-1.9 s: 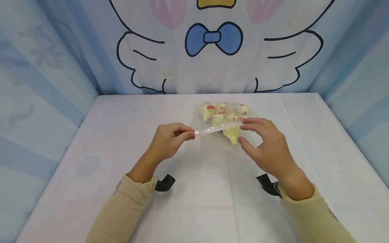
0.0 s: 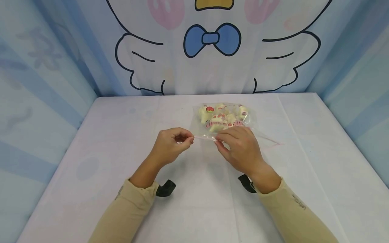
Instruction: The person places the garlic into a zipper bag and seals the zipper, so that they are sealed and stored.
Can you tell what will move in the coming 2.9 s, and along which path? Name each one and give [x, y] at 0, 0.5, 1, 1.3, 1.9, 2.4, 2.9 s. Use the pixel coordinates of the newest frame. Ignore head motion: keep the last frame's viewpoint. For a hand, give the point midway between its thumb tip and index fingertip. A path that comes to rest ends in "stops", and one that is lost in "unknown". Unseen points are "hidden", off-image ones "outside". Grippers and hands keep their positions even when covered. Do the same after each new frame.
left hand: [194, 138] [192, 138] [192, 137] [191, 137] [188, 136] stops
right hand: [217, 139] [224, 139] [229, 139] [232, 140] [241, 140] [250, 140] [256, 140]

